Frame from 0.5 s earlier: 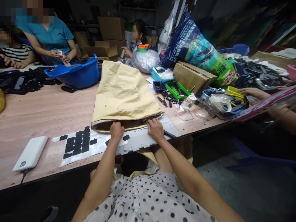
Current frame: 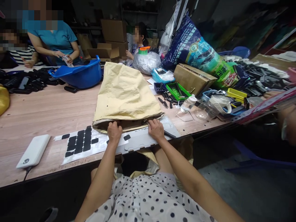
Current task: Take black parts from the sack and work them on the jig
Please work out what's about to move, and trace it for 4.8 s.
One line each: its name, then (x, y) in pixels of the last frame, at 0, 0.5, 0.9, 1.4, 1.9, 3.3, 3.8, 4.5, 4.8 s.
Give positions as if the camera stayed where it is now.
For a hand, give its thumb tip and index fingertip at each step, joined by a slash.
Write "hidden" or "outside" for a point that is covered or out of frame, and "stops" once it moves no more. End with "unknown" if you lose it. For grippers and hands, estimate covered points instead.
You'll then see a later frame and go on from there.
black-handled metal tool: (160, 129) (160, 130) (160, 130) (151, 136) (152, 141) (159, 131) stops
black plastic part: hidden (133, 136) (134, 134) (133, 133) (132, 134) (139, 164) hidden hidden hidden
left hand: (118, 126)/(120, 126) (128, 135)/(132, 134) (133, 136)/(134, 133) (133, 135)/(134, 133) (133, 135)/(134, 133) (138, 166)/(140, 163) (133, 129)/(134, 128) unknown
right hand: (149, 125)/(148, 124) (149, 125)/(148, 124) (149, 125)/(148, 123) (144, 131)/(140, 128) (141, 134)/(137, 131) (149, 126)/(148, 124) stops

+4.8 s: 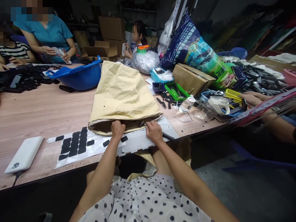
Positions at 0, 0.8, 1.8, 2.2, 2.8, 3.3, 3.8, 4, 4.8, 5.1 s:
black-handled metal tool: (157, 131) (156, 135) (149, 137) (157, 131) (156, 130) (156, 130) (156, 130) (156, 130) (151, 135) (148, 142)
black plastic part: hidden (128, 135) (129, 134) (129, 135) (136, 162) hidden hidden hidden hidden hidden
left hand: (122, 125)/(124, 124) (127, 137)/(127, 135) (127, 137)/(128, 134) (128, 136)/(128, 135) (134, 165)/(135, 163) (121, 125)/(120, 125) (118, 125)/(119, 124) (125, 136)/(128, 133) (130, 136)/(131, 133) (130, 135)/(131, 134)
right hand: (147, 127)/(145, 125) (145, 127)/(142, 124) (141, 131)/(137, 128) (147, 125)/(145, 124) (146, 126)/(145, 124) (145, 126)/(144, 125) (145, 126)/(144, 125) (145, 126)/(144, 124) (142, 129)/(138, 126) (137, 136)/(133, 134)

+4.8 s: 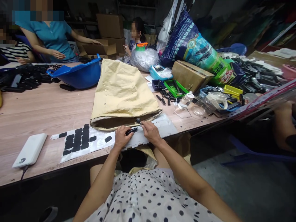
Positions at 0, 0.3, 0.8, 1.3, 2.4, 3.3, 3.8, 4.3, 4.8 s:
black-handled metal tool: (151, 131) (148, 138) (151, 136) (159, 133) stops
left hand: (131, 132)/(132, 130) (131, 132)/(132, 131) (131, 132)/(131, 130) (130, 135)/(130, 132) (128, 130)/(129, 135) (142, 147)/(140, 152) (130, 100)/(125, 92) unknown
right hand: (142, 125)/(139, 123) (137, 132)/(134, 130) (142, 129)/(138, 127) (149, 126)/(147, 124) stops

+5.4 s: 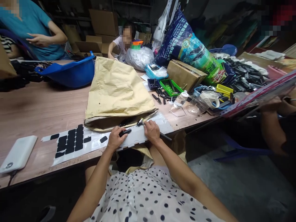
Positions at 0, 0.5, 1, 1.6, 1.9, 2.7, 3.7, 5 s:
black-handled metal tool: (154, 131) (143, 138) (144, 138) (151, 130) (156, 127) (155, 126) (155, 126) (150, 135)
left hand: (126, 134)/(126, 131) (125, 133)/(126, 131) (125, 133)/(127, 131) (126, 134)/(127, 132) (126, 134)/(127, 132) (133, 151)/(134, 149) (126, 139)/(127, 136) (127, 138)/(127, 135)
right hand: (144, 125)/(143, 124) (133, 131)/(129, 129) (133, 131)/(129, 130) (141, 123)/(138, 121) (146, 121)/(145, 120) (145, 121)/(143, 120) (145, 121)/(143, 120) (141, 129)/(138, 126)

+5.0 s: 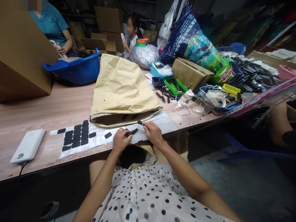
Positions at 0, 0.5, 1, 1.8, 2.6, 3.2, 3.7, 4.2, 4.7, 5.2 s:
black-handled metal tool: (153, 133) (157, 128) (157, 127) (156, 128) (149, 135) (149, 134) (156, 126) stops
black plastic part: hidden hidden hidden (123, 122) (128, 129) (128, 128) (129, 130) (131, 137) hidden hidden
left hand: (130, 135)/(131, 133) (130, 136)/(130, 135) (132, 162)/(133, 162) (124, 123)/(124, 122) (128, 130)/(129, 128) (129, 130)/(130, 128) (129, 132)/(129, 130) (132, 139)/(133, 136) (136, 150)/(137, 149) (129, 118)/(128, 120)
right hand: (145, 126)/(141, 124) (147, 123)/(145, 121) (146, 123)/(145, 121) (145, 123)/(144, 122) (140, 128)/(136, 125) (138, 128)/(134, 124) (145, 121)/(142, 119) stops

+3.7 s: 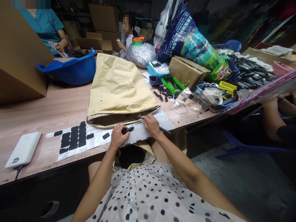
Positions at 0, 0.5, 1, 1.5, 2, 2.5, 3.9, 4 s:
black-handled metal tool: (154, 125) (154, 125) (154, 124) (153, 125) (154, 124) (143, 135) (152, 124) (152, 124)
black plastic part: (128, 130) (130, 136) hidden hidden hidden hidden hidden hidden
black plastic part: hidden hidden hidden hidden (125, 129) (125, 130) (127, 137) (132, 150)
left hand: (127, 131)/(127, 129) (131, 138)/(131, 136) (135, 149)/(136, 148) (127, 118)/(126, 120) (125, 131)/(125, 129) (125, 131)/(126, 129) (128, 139)/(127, 137) (131, 150)/(131, 148)
right hand: (143, 120)/(140, 118) (144, 119)/(142, 118) (143, 120)/(142, 118) (143, 120)/(141, 118) (143, 119)/(142, 118) (132, 129)/(128, 127) (141, 120)/(140, 118) (141, 120)/(140, 118)

